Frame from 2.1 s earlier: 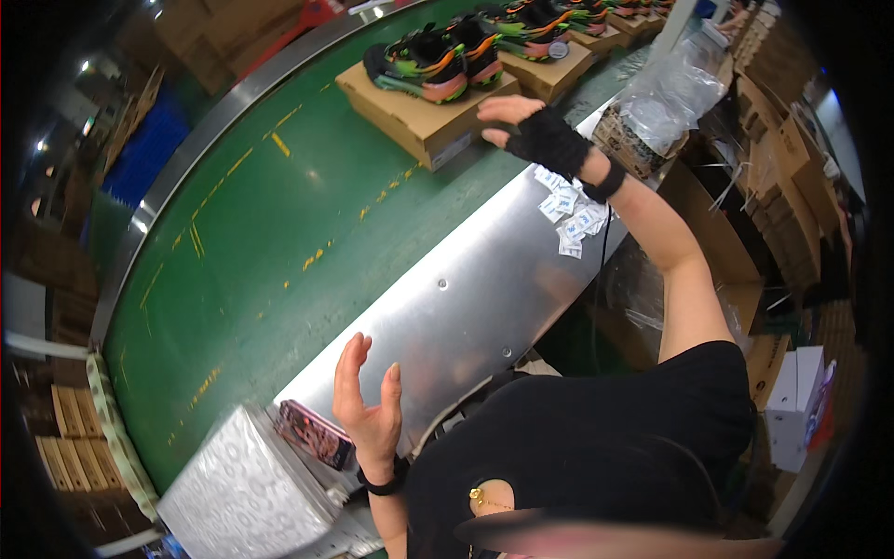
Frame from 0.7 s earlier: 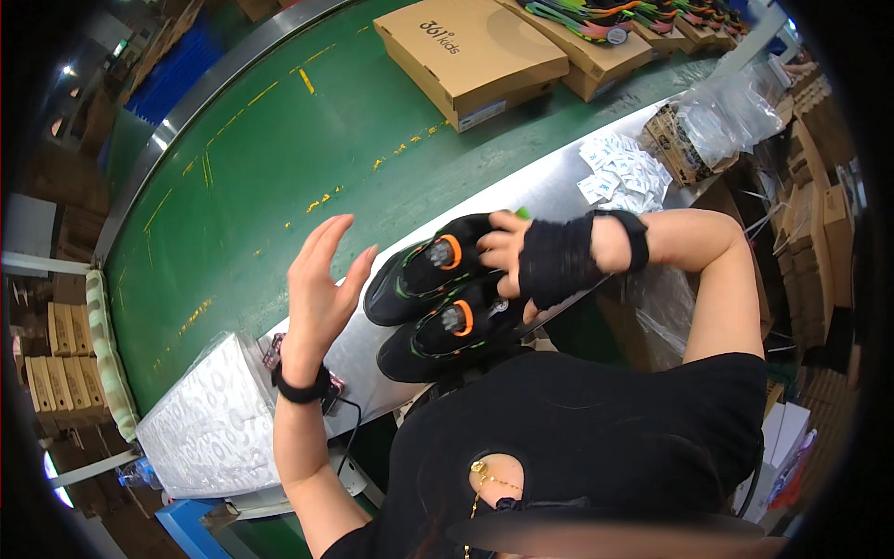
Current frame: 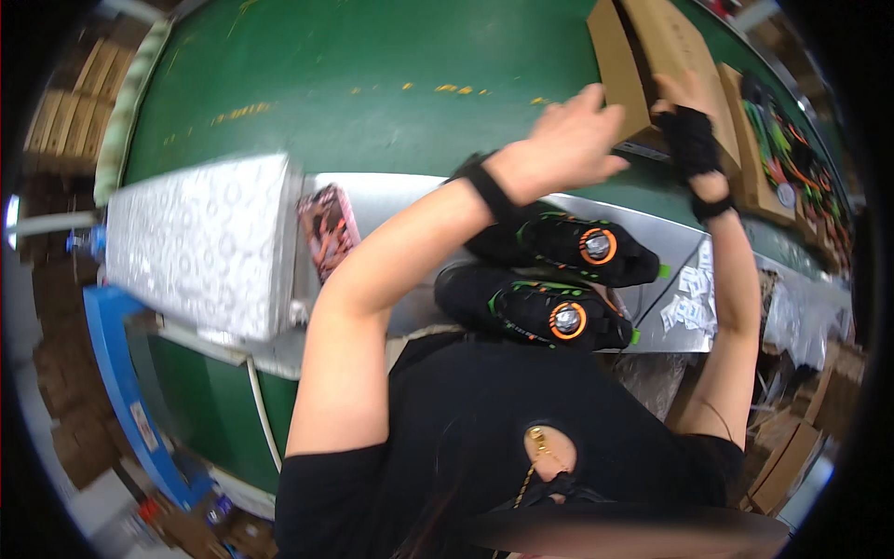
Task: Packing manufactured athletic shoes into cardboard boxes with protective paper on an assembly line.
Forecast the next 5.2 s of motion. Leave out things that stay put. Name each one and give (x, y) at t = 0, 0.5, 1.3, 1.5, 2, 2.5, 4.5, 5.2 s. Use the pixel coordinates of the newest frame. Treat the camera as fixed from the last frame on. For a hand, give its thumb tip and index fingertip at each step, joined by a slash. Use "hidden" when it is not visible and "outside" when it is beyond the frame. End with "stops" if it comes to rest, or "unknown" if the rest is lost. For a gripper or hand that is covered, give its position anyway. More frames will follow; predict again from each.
brown cardboard shoebox: (657, 77) (551, 110) (529, 113) stops
small white desiccant packet: hidden hidden (684, 286) (714, 238) (558, 131) hidden (518, 118) (518, 118)
white patterned tissue paper sheet: (203, 245) (203, 245) (203, 245) (200, 259) (195, 272) (286, 165) (628, 43) (704, 133)
left hand: (615, 167)/(613, 111) (549, 177)/(521, 152) (226, 252)/(223, 246) (249, 270)/(218, 259) (180, 280)/(178, 280) outside outside/(420, 40) (662, 33)/(603, 29)
right hand: (659, 104)/(655, 78) (791, 214)/(787, 206) (687, 295)/(689, 288) (724, 242)/(725, 228) (578, 166)/(560, 138) (517, 175)/(492, 83) (795, 141)/(797, 137) (796, 220)/(798, 182)

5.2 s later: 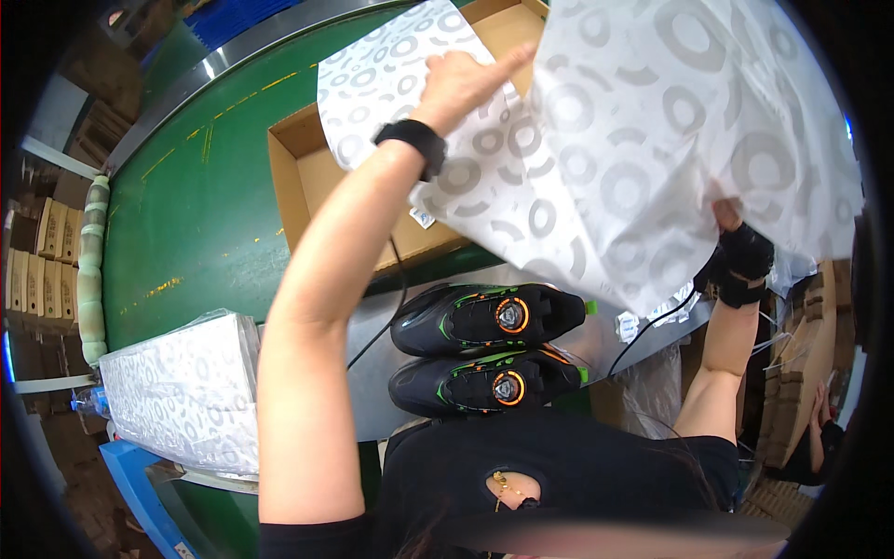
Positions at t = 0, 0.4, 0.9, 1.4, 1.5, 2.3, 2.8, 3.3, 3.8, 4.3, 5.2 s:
black sneaker with green and orange trim: (486, 383) (486, 383) (486, 383) (480, 383) (479, 381) (378, 232) (378, 240) (378, 240) hidden hidden hidden
black sneaker with green and orange trim: (489, 319) (489, 319) (489, 319) (489, 319) (489, 319) (489, 319) (489, 319) (493, 306) (419, 209) (408, 154) hidden
brown cardboard shoebox: (349, 189) (349, 189) (349, 189) (349, 189) (349, 189) (349, 189) (356, 191) (364, 201) (396, 175) (388, 181) (392, 189)
white patterned tissue paper sheet: (601, 147) (594, 114) (404, 120) (352, 170) (362, 158) (378, 114) (404, 118) (405, 132) (405, 132) (405, 132) hidden
left hand: (523, 65)/(473, 86) (365, 66)/(358, 78) (230, 228)/(235, 226) (301, 244)/(305, 235) (313, 245)/(316, 236) (343, 224)/(308, 203) (401, 202)/(366, 184) (503, 349)/(489, 286) (415, 212)/(415, 192) (381, 136)/(402, 158) (333, 208)/(336, 212)
right hand: (730, 180)/(717, 142) (702, 151)/(697, 122) (651, 105)/(649, 107) (559, 386)/(556, 371) (550, 384)/(545, 374) (361, 235)/(369, 222) (483, 161)/(498, 167) (507, 132)/(510, 138) (556, 161)/(554, 161) (502, 169)/(514, 122) (477, 205)/(425, 191)

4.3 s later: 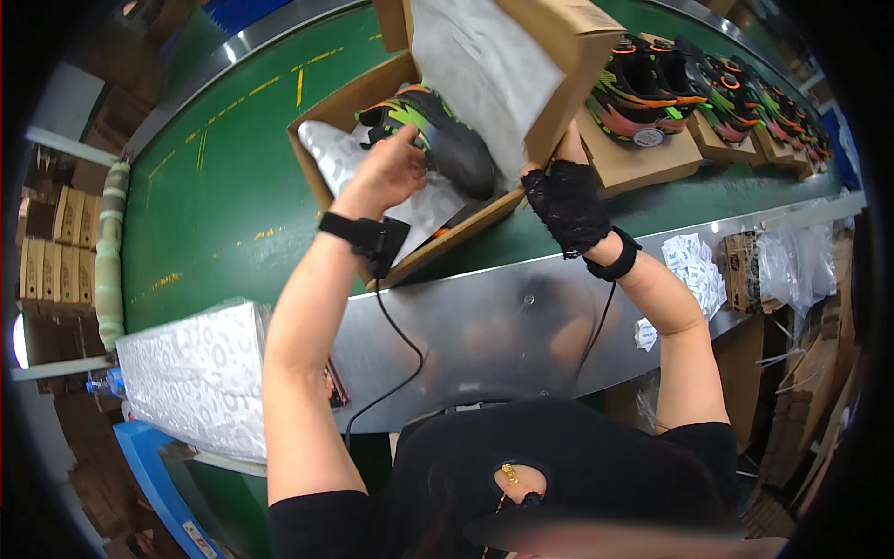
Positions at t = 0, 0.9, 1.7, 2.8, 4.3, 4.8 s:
brown cardboard shoebox: (412, 168) (395, 193) (190, 311) hidden hidden hidden
black sneaker with green and orange trim: (629, 105) (629, 105) (629, 105) (473, 341) (470, 372) (470, 372)
black sneaker with green and orange trim: (668, 77) (668, 77) (622, 66) (482, 266) (483, 309) (483, 309)
brown cardboard shoebox: (640, 157) (640, 157) (640, 157) (640, 157) (503, 138) (577, 141)
left hand: (406, 121)/(427, 144) (355, 193)/(359, 196) (157, 406)/(160, 371) (381, 267)/(386, 247) (455, 212)/(427, 205) (547, 214)/(518, 208)
right hand: (530, 160)/(543, 112) (503, 195)/(450, 178) (631, 91)/(632, 56) (543, 365)/(547, 344) (643, 190)/(644, 187) (720, 190)/(720, 191)

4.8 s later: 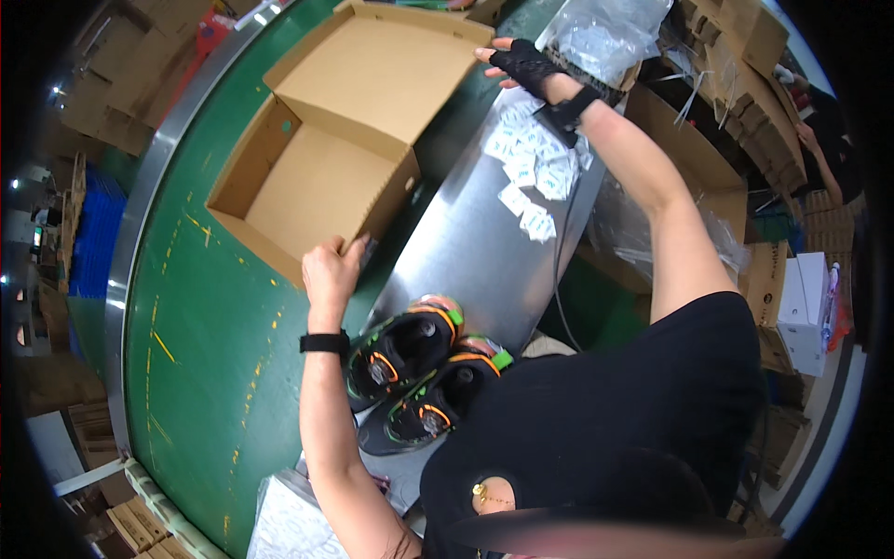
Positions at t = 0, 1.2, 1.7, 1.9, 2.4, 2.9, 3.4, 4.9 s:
black sneaker with green and orange trim: (433, 402) (433, 402) (433, 402) (433, 402) (433, 402) (433, 402) (433, 402) (303, 408)
brown cardboard shoebox: (328, 168) (313, 260) stops
white patterned tissue paper sheet: (293, 520) (293, 520) (302, 547) (303, 548) (305, 548) outside (255, 358) (264, 192)
left hand: (364, 238)/(344, 256) outside (335, 534)/(321, 545) (336, 532)/(320, 544) (326, 539)/(326, 540) outside (203, 305)/(168, 292) (218, 379)/(225, 396)
right hand: (478, 54)/(486, 52) (322, 209)/(314, 206) (492, 222)/(472, 204) (497, 226)/(470, 209) (481, 235)/(455, 221) (388, 280)/(330, 255) (256, 153)/(250, 130) (399, 394)/(387, 369)

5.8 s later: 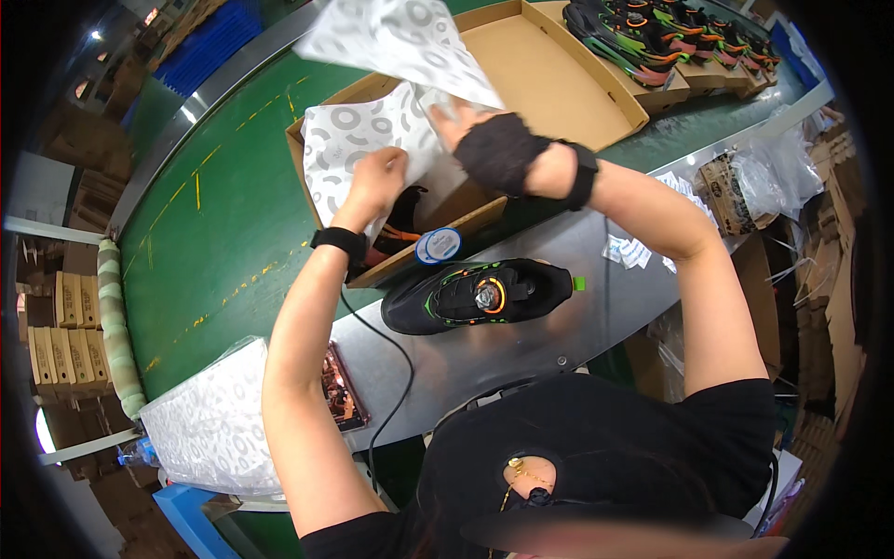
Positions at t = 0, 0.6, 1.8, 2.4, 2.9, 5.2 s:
black sneaker with green and orange trim: (478, 296) (478, 296) (408, 150) hidden hidden hidden
brown cardboard shoebox: (426, 175) (413, 182) (392, 169) (391, 163) (407, 163) hidden
white patterned tissue paper sheet: (391, 112) (455, 119) (453, 76) hidden hidden hidden
black sneaker with green and orange trim: (617, 49) (617, 49) (617, 49) (617, 49) (617, 49) (519, 357)
black sneaker with green and orange trim: (645, 31) (645, 31) (645, 31) (645, 31) (645, 31) (472, 291)
left hand: (410, 154)/(405, 152) (446, 187)/(414, 160) (393, 135)/(400, 156) (323, 206)/(338, 215) (326, 189)/(357, 180) (459, 333)/(447, 311)
right hand: (456, 155)/(446, 119) (577, 149)/(578, 121) (538, 159)/(542, 134) (447, 208)/(422, 191) (466, 175)/(430, 152) (559, 314)/(552, 308)

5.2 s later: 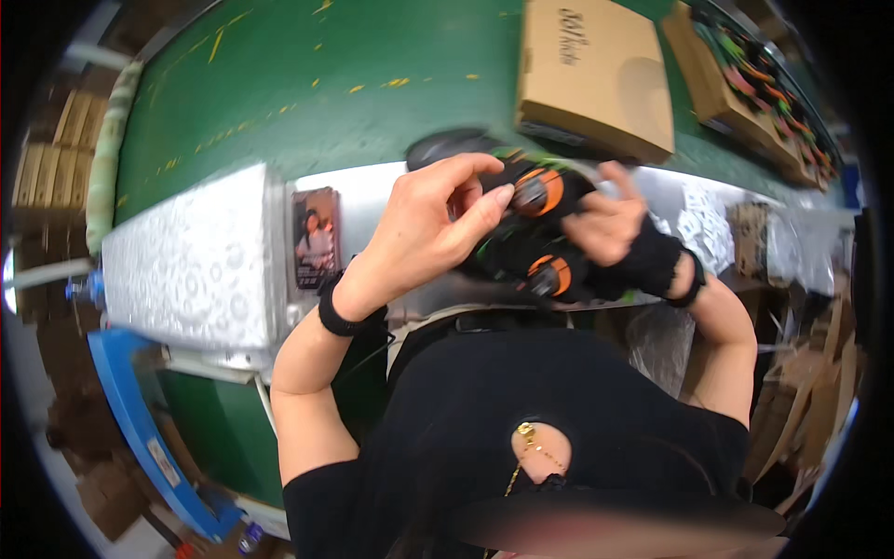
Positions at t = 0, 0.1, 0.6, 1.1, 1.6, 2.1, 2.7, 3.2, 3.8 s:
black sneaker with green and orange trim: (531, 268) (497, 285) (513, 276) stops
black sneaker with green and orange trim: (510, 182) (494, 217) (489, 211) stops
brown cardboard shoebox: (594, 77) (594, 77) (597, 58) (531, 77) (511, 87) stops
small white desiccant packet: hidden hidden hidden hidden (681, 172) (463, 90) (463, 90) (463, 90) hidden
white patterned tissue paper sheet: (189, 263) (189, 263) (189, 263) (189, 263) (189, 263) (194, 265) (194, 260) (241, 170) (511, 53)
left hand: (500, 198)/(492, 175) (528, 175)/(517, 161) (527, 133)/(502, 110) (500, 145)/(491, 142) (349, 188)/(349, 168) (228, 274)/(203, 273) (198, 275)/(199, 284) (138, 115)/(154, 90) (438, 76)/(417, 45)
right hand: (587, 240)/(585, 228) (555, 253)/(555, 244) (585, 127)/(602, 86) (665, 204)/(681, 185) (681, 182)/(682, 176) (628, 186)/(632, 169) (634, 225)/(643, 191) (601, 177)/(586, 76) (738, 73)/(744, 85)

